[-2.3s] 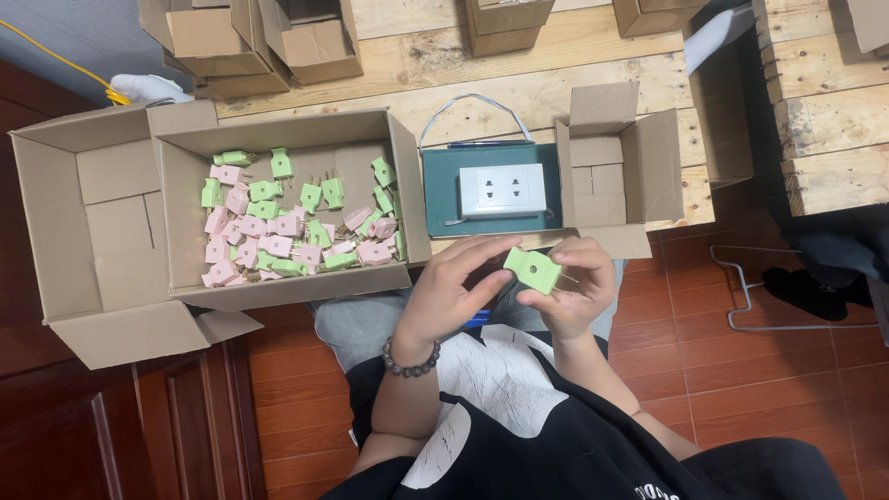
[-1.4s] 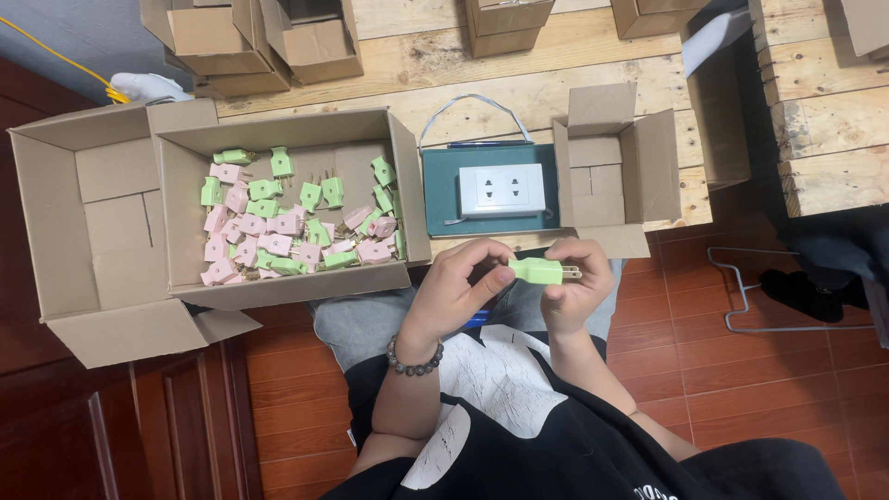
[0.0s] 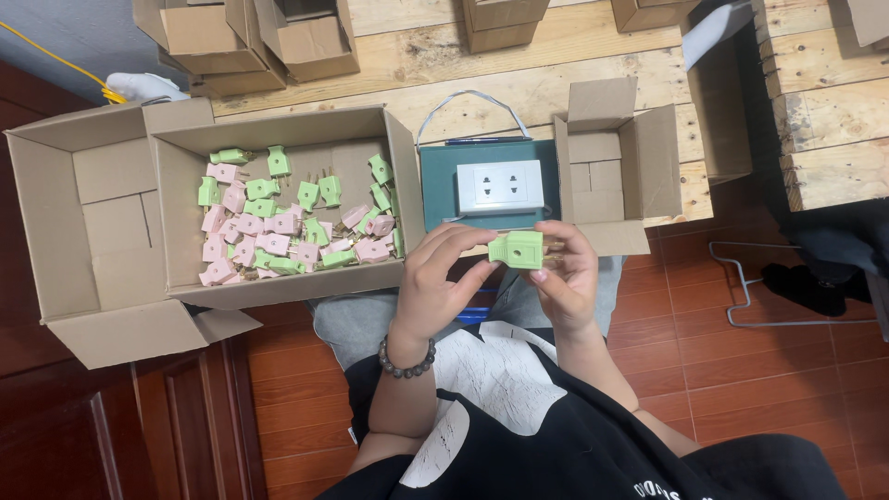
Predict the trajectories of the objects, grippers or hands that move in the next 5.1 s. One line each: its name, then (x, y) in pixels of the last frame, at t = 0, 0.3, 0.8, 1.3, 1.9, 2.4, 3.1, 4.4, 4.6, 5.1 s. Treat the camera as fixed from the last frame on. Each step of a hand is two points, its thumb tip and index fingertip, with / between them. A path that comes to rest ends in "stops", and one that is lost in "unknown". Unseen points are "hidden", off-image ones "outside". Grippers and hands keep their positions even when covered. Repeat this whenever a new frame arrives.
green electrical plug: (518, 250) (522, 249) (492, 204) hidden hidden (500, 168) hidden hidden hidden hidden
left hand: (494, 258)/(498, 234) (505, 268)/(503, 237) (483, 223)/(485, 193) (472, 180)/(469, 177) (482, 178)/(480, 176) (493, 171)/(507, 164) (518, 180)/(515, 186) (514, 171)/(515, 170) (519, 178)/(518, 184) (512, 164)/(511, 163)
right hand: (531, 271)/(537, 225) (537, 266)/(541, 227) (504, 227)/(519, 191) (484, 220)/(494, 191) (486, 228)/(489, 201) (490, 228)/(489, 199) (484, 235)/(492, 219) stops

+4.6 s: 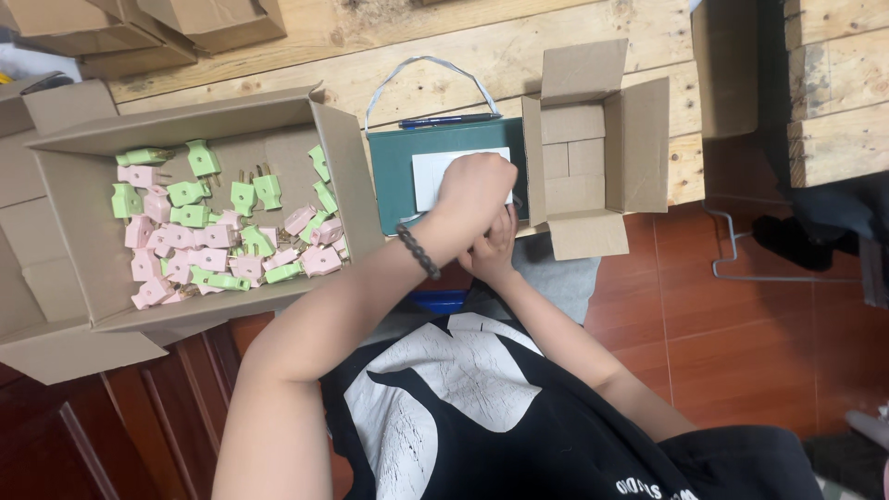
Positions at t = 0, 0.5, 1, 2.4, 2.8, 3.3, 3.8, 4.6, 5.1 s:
green electrical plug: hidden hidden hidden (438, 285) (529, 200) (552, 124) (547, 124) (547, 140) (547, 140)
green electrical plug: (320, 162) (320, 162) (320, 162) (320, 162) (320, 162) (320, 162) (320, 162) (284, 188) (255, 208)
left hand: (490, 180)/(488, 189) (479, 170)/(478, 169) (436, 184)/(444, 183) (436, 310)/(450, 261) (395, 275)/(394, 231) (372, 255)/(375, 238) (366, 255)/(370, 238) (300, 170)/(315, 162) (251, 225)/(240, 202)
right hand: (458, 236)/(468, 223) (455, 233)/(465, 218) (460, 232)/(455, 216) (459, 291)/(463, 259) (538, 216)/(543, 203) (557, 135)/(559, 137) (545, 135)/(559, 147) (549, 308)/(546, 301) unknown

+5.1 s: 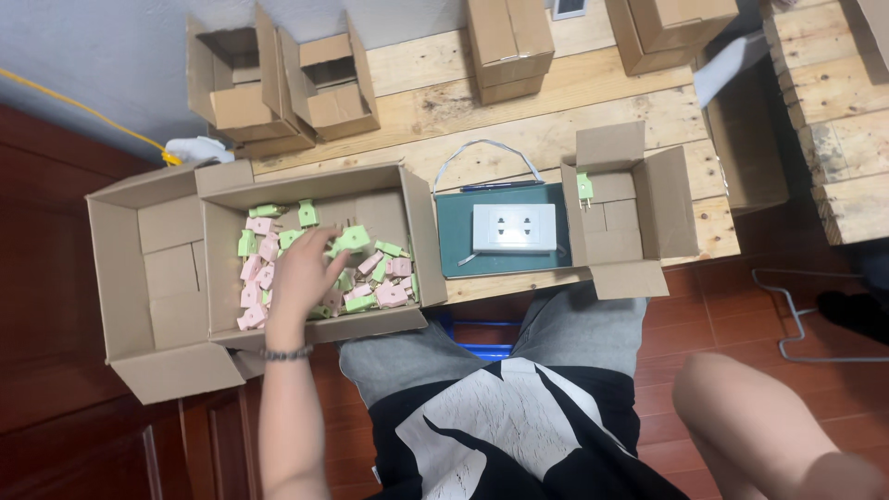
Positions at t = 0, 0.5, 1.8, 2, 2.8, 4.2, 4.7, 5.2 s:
green electrical plug: (351, 240) (348, 253) (505, 308) (508, 320) (499, 320) (508, 328) (500, 309) (504, 308)
left hand: (348, 252)/(341, 236) (345, 273)/(332, 256) (486, 324)/(478, 294) (502, 344)/(486, 311) (501, 334)/(490, 302) (508, 360)/(486, 320) (487, 319)/(481, 301) (505, 331)/(492, 308)

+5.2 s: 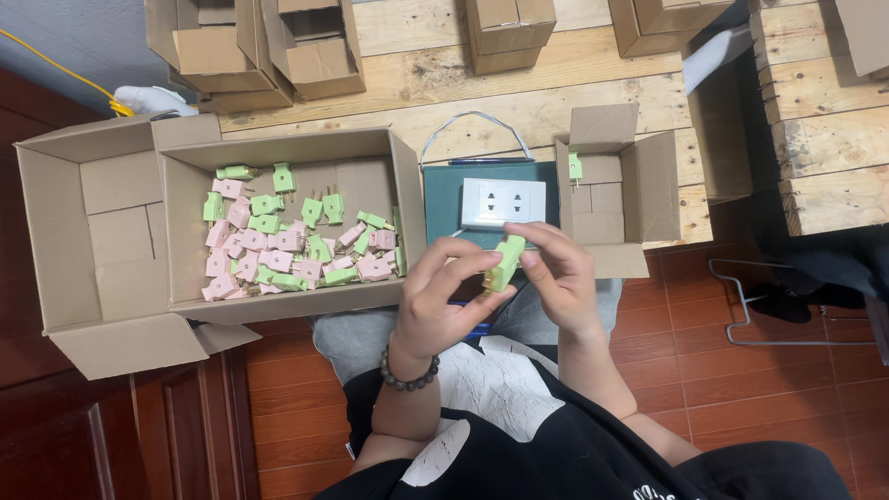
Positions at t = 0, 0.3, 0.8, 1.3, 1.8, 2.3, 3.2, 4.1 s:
green electrical plug: (506, 261) (508, 260) (508, 274) (500, 270) (463, 284) (499, 258) (497, 262) (473, 221)
left hand: (509, 282)/(500, 255) (505, 281)/(496, 250) (502, 298)/(491, 256) (492, 272)/(489, 255) (503, 264)/(516, 258) (496, 278)/(493, 227) (500, 280)/(497, 245) (484, 243)/(463, 206)
right hand: (522, 250)/(507, 228) (525, 259)/(515, 226) (526, 287)/(529, 262) (520, 286)/(524, 270) (502, 288)/(508, 283) (511, 265)/(515, 240) (502, 267)/(505, 241) (493, 249)/(500, 216)

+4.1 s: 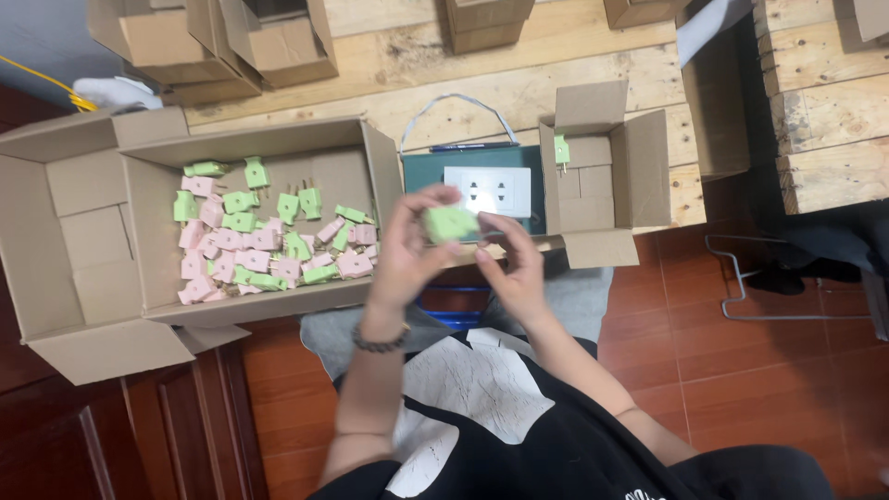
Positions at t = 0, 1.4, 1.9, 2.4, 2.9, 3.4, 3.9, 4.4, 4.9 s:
green electrical plug: (451, 222) hidden hidden hidden (510, 159) (506, 157) (502, 154) (498, 151) (459, 248)
left hand: (463, 245)/(440, 206) (471, 190)/(471, 178) (488, 178)/(501, 181) (506, 178)/(503, 184) (504, 175)/(509, 147) (499, 172)/(500, 172) (499, 181)/(500, 182) (509, 168)/(495, 144) (457, 267)/(452, 216)
right hand: (475, 248)/(482, 213) (447, 241)/(473, 204) (453, 239)/(473, 203) (450, 245)/(477, 218) (455, 238)/(474, 208) (457, 237)/(473, 209) (454, 240)/(476, 216) (467, 242)/(475, 206) (484, 265)/(481, 236)

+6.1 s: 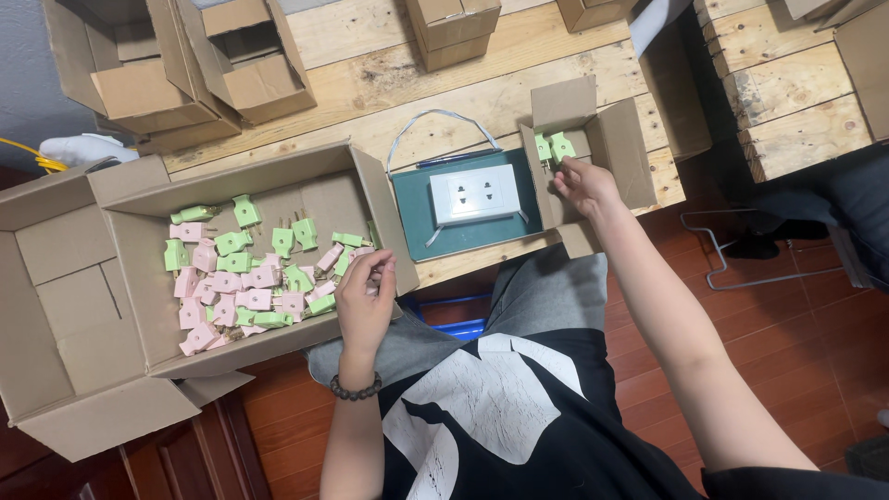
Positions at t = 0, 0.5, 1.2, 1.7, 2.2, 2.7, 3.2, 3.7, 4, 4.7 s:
green electrical plug: (282, 240) (282, 240) (282, 240) (282, 240) (282, 241) (420, 294) (493, 285) (480, 293) (486, 293) (499, 308)
left hand: (388, 265)/(390, 254) (389, 265)/(389, 253) (388, 269)/(393, 261) (327, 275)/(329, 260) (283, 254)/(270, 236) (407, 319)/(412, 288) (478, 313)/(471, 276) (463, 304)/(462, 272) (473, 320)/(452, 277) (490, 331)/(481, 303)
right hand: (563, 157)/(566, 163) (558, 150)/(563, 161) (562, 163)/(565, 154) (560, 174)/(582, 150) (616, 277)/(619, 260) (460, 309)/(457, 248) (513, 297)/(512, 264) (488, 317)/(492, 283) (507, 308)/(503, 271) (503, 325)/(499, 275)

